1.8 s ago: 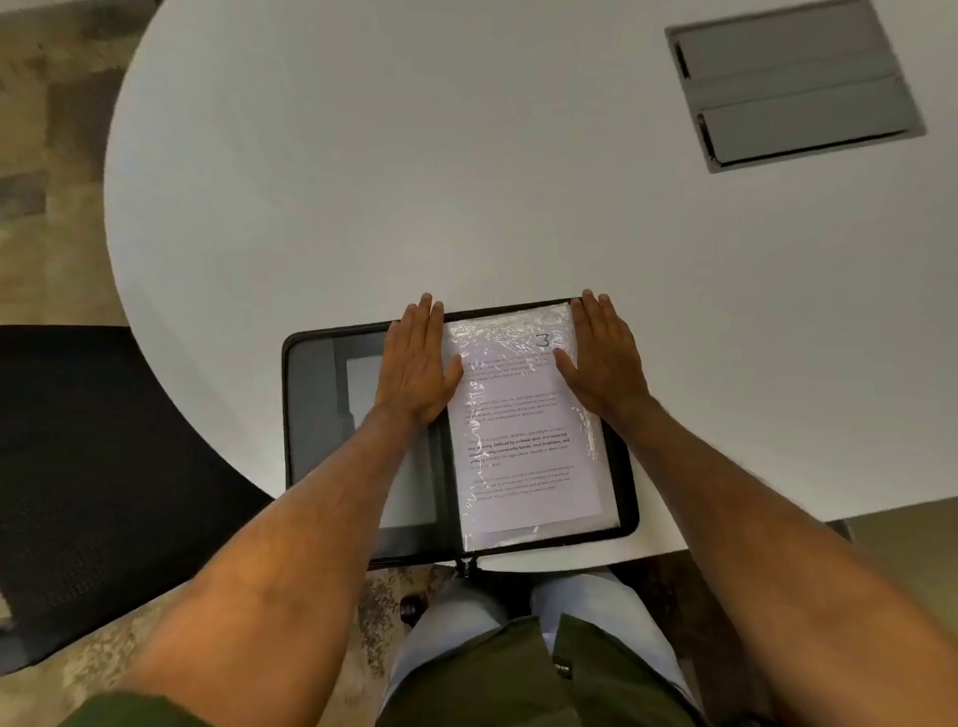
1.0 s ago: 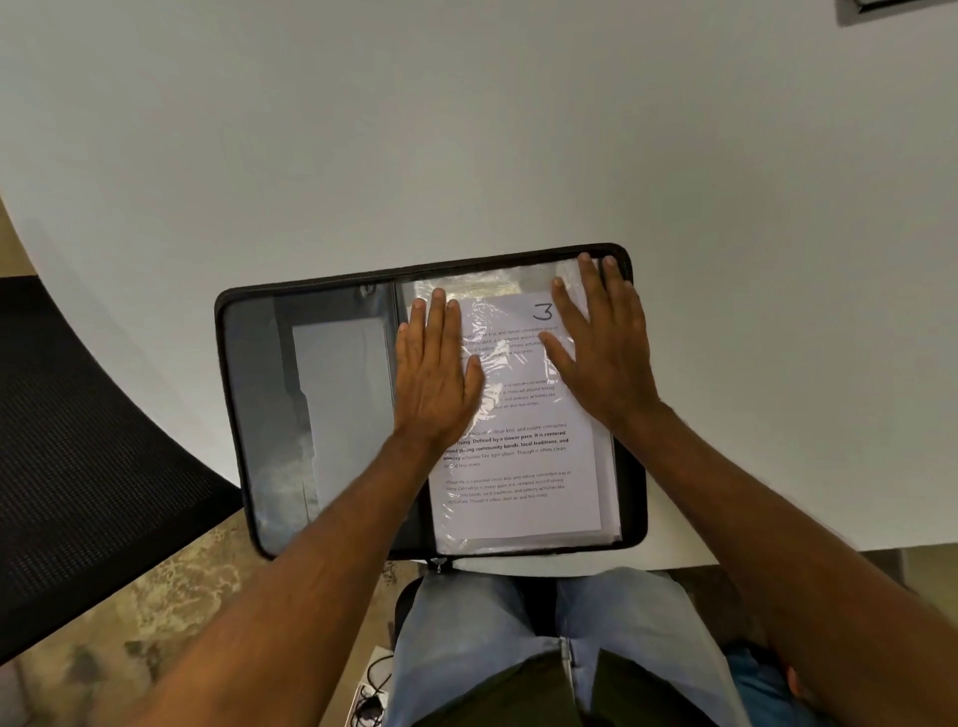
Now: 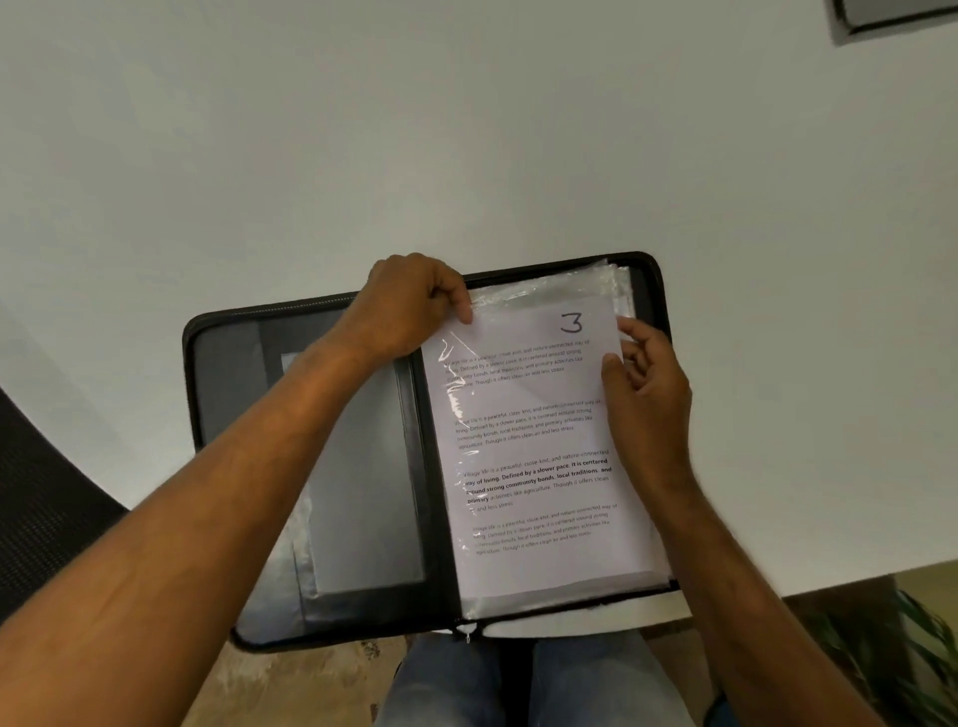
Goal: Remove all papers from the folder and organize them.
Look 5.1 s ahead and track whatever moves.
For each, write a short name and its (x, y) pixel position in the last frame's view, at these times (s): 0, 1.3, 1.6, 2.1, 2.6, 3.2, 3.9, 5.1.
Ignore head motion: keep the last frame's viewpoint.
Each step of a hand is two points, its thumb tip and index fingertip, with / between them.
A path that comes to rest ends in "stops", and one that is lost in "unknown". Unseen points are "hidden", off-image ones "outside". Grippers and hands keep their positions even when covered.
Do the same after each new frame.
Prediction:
printed sheet marked 3: (539, 438) (520, 305) (511, 315) (504, 288) (478, 166) (470, 153) (461, 136) (461, 136)
clear plastic sleeve: (542, 435) (540, 439) (534, 447) (535, 451) (536, 429) (532, 424) (540, 439) (324, 477)
left hand: (437, 301)/(471, 317) (477, 161)/(475, 164) (424, 204)/(403, 177) (405, 235)/(405, 247) (374, 130)/(379, 138) (379, 119)/(350, 73) (404, 284)/(400, 260) (192, 407)/(252, 420)
right hand: (611, 360)/(617, 324) (609, 369)/(614, 348) (609, 368)/(614, 352) (610, 369)/(610, 353) (609, 364)/(608, 351) (606, 366)/(604, 351) (606, 368)/(598, 357) (322, 498)/(328, 431)

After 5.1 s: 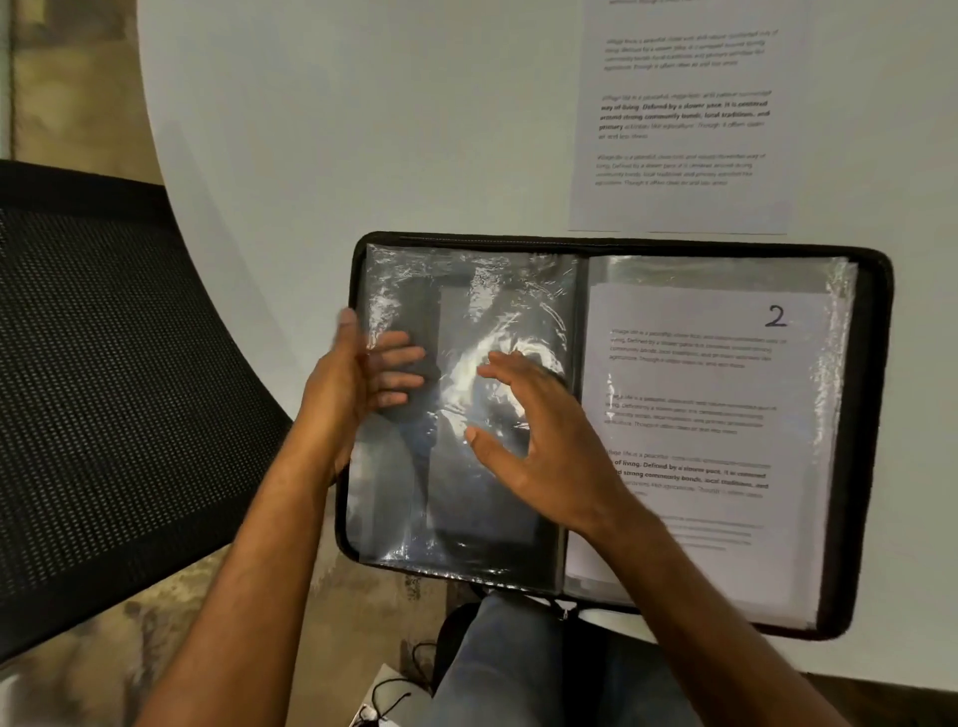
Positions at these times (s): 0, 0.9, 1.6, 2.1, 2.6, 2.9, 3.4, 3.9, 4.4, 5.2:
printed sheet marked 2: (696, 442) (696, 442) (696, 442) (696, 442) (688, 440) (690, 427) (724, 310) (696, 302) (693, 211) (693, 83)
clear plastic sleeve: (704, 435) (704, 435) (704, 435) (693, 440) (692, 449) (699, 446) (697, 440) (684, 439) (684, 431) (691, 421)
left hand: (364, 318)/(406, 344) (624, 369)/(615, 322) (666, 295)/(674, 285) (633, 276)/(671, 298) (709, 305)/(721, 287) (713, 277)/(717, 273) (744, 131)/(749, 132) (649, 186)/(637, 163) (609, 128)/(611, 127) (627, 41)/outside
right hand: (471, 435)/(483, 371) (746, 331)/(825, 274) (782, 339)/(806, 288) (820, 361)/(842, 306) (819, 359)/(826, 321) (822, 354)/(849, 313) (808, 351)/(846, 323) (806, 348)/(815, 325) (808, 345)/(820, 326) (798, 349)/(816, 323)

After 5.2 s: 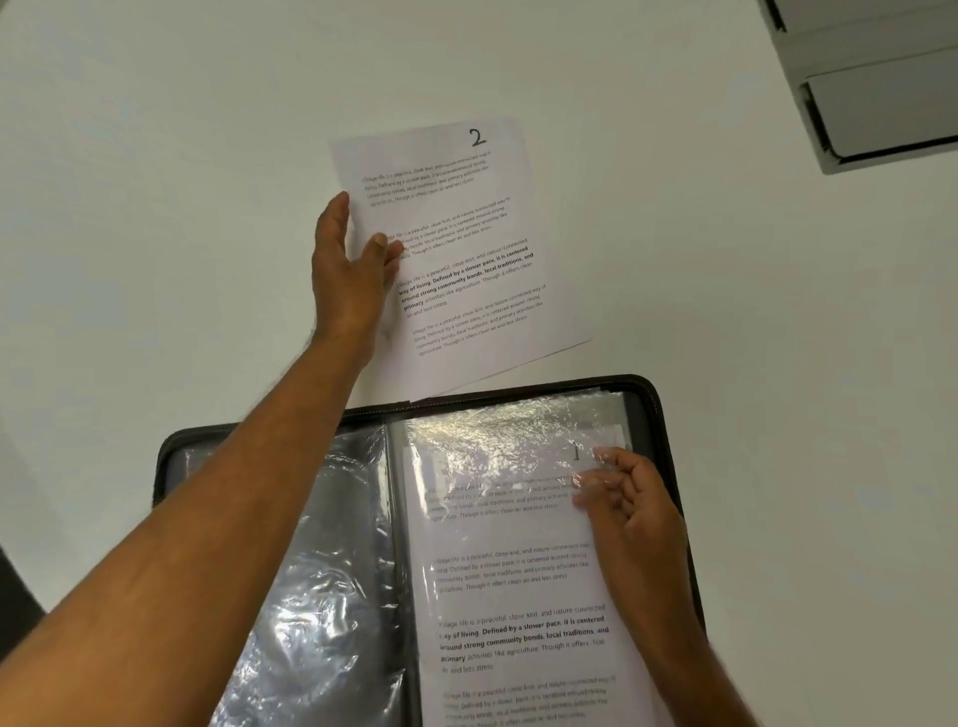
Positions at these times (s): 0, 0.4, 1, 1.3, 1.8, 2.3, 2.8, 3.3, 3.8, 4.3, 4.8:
printed sheet marked 1: (521, 592) (521, 592) (521, 592) (521, 592) (521, 592) (521, 592) (521, 592) (521, 592) (521, 592) (526, 600) (518, 511)
clear plastic sleeve: (521, 570) (529, 585) (424, 608) (280, 662) (291, 619) (318, 609) (292, 615) stops
clear plastic sleeve: hidden hidden (545, 575) (545, 575) (545, 575) (545, 575) (545, 575) (545, 575) (533, 589) stops
left hand: (379, 242)/(356, 207) (419, 395)/(426, 373) (337, 512)/(340, 475) (199, 536)/(296, 509) (176, 548)/(230, 550) (220, 569)/(228, 571) (312, 556)/(247, 496) (453, 456)/(442, 404) (432, 440)/(473, 444) (486, 443)/(502, 428) (478, 359)/(479, 361)
right hand: (586, 484)/(594, 457) (590, 488)/(581, 467) (387, 555)/(388, 508) (267, 629)/(276, 556) (253, 655)/(249, 579) (320, 607)/(308, 550) (532, 495)/(565, 429) (563, 477)/(570, 432) (601, 491)/(613, 433) (616, 484)/(617, 430) (591, 480)/(623, 432)

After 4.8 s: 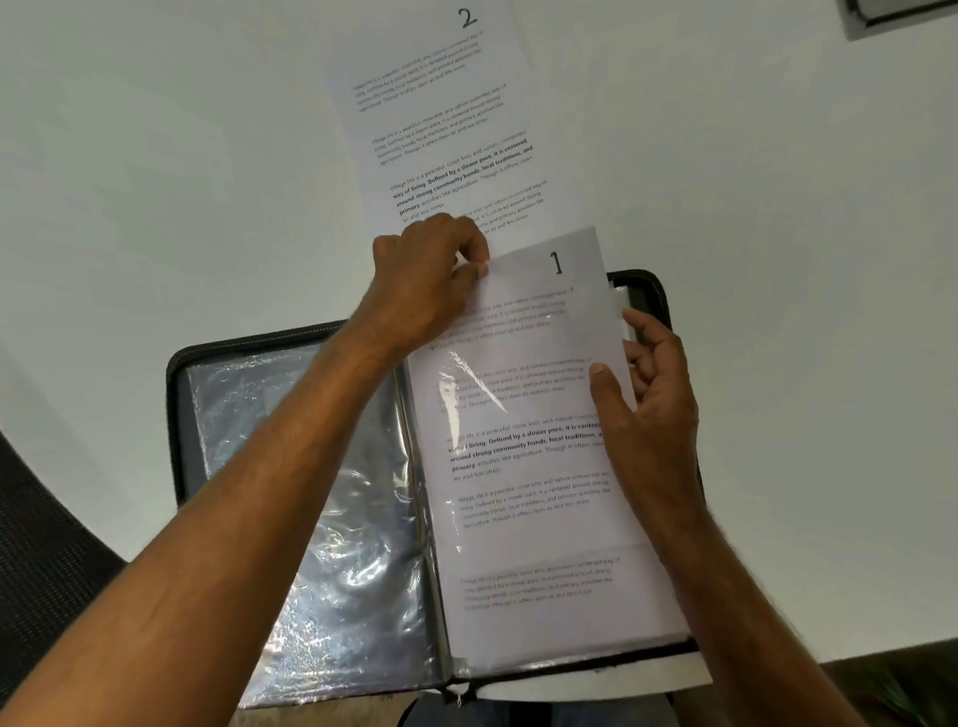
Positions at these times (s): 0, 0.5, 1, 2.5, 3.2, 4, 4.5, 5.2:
printed sheet marked 1: (524, 408) (510, 326) (507, 331) (465, 154) stops
clear plastic sleeve: (539, 480) (539, 482) (538, 484) (538, 476) (409, 539) (325, 507) (314, 505) (314, 505)
left hand: (478, 256)/(480, 257) (456, 168)/(450, 165) (407, 289)/(402, 293) (392, 260)/(404, 247) (295, 416)/(328, 403) (225, 468)/(229, 480) (264, 471)/(202, 434) (462, 368)/(447, 318)
right hand: (597, 366)/(628, 319) (601, 371)/(604, 346) (602, 372)/(602, 350) (586, 369)/(577, 354) (333, 438)/(323, 422) (284, 500)/(263, 460) (480, 419)/(480, 365) (577, 369)/(593, 320)

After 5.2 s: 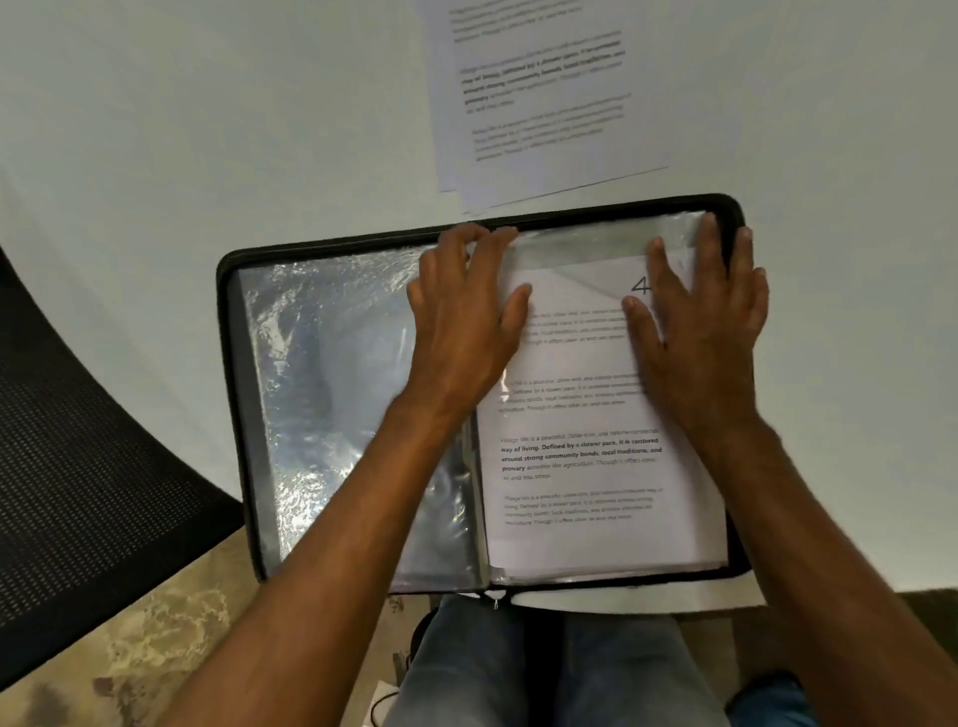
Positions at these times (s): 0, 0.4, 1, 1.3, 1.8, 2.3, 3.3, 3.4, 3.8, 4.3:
printed sheet marked 4: (590, 414) (590, 414) (589, 416) (587, 417) (583, 319) (574, 271) (553, 126) (549, 101) (538, 56) (537, 62)
clear plastic sleeve: (599, 402) (599, 402) (594, 417) (593, 418) (587, 412) (588, 410) (591, 405) (587, 399) (585, 386) (592, 396)
left hand: (525, 286)/(511, 233) (528, 261)/(544, 259) (543, 253)/(560, 245) (562, 270)/(568, 262) (532, 156)/(546, 159) (517, 89)/(512, 75) (441, 69)/(443, 65) (436, 40)/(439, 34) outside (447, 121)/(456, 95)
right hand: (642, 296)/(663, 246) (659, 306)/(688, 246) (687, 306)/(688, 265) (686, 307)/(691, 265) (672, 317)/(697, 278) (672, 315)/(671, 292) (667, 314)/(680, 287) (667, 314)/(678, 286) (664, 318)/(675, 288) (670, 308)/(663, 284)

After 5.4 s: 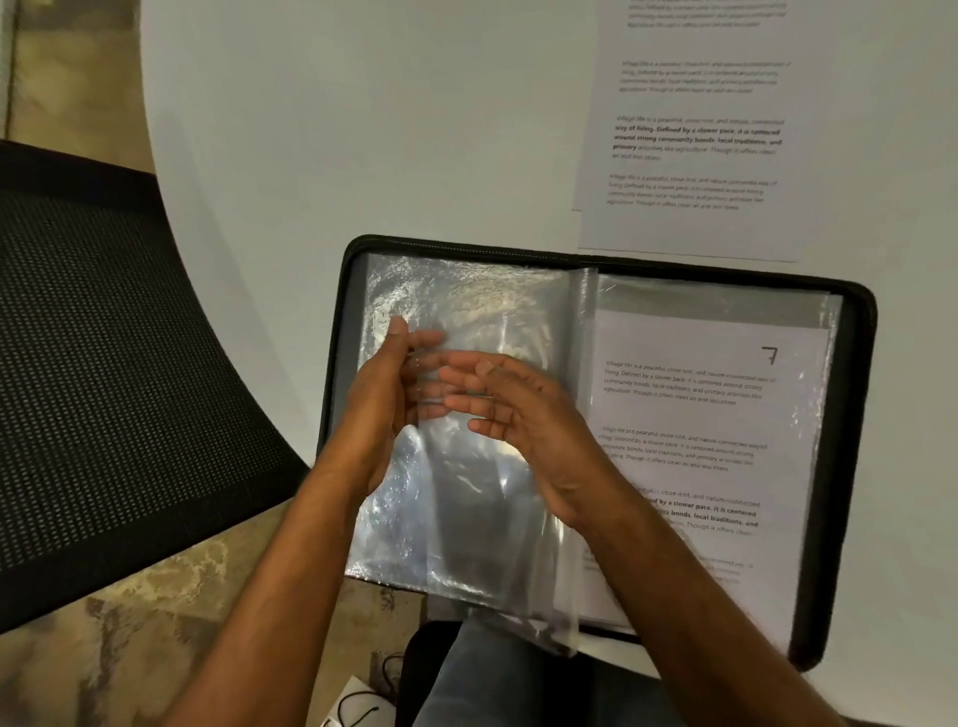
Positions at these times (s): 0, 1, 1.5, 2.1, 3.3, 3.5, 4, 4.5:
printed sheet marked 7: (686, 477) (686, 477) (686, 477) (686, 477) (690, 481) (689, 435) (716, 327) (699, 333)
clear plastic sleeve: (472, 442) (457, 426) stops
clear plastic sleeve: (695, 462) (695, 462) (695, 462) (695, 462) (682, 481) (680, 476) (671, 462) (665, 478)
left hand: (413, 330)/(448, 345) (381, 328)/(391, 337) (430, 342)/(383, 296) (691, 288)/(699, 289) (712, 336)/(714, 327) (715, 285)/(714, 283) (745, 149)/(746, 153) (640, 194)/(628, 167)
right hand: (485, 366)/(455, 359) (692, 371)/(740, 315) (725, 366)/(793, 320) (767, 378)/(794, 328) (832, 381)/(827, 356) (825, 373)/(829, 351) (782, 391)/(803, 363) (794, 401)/(795, 375)

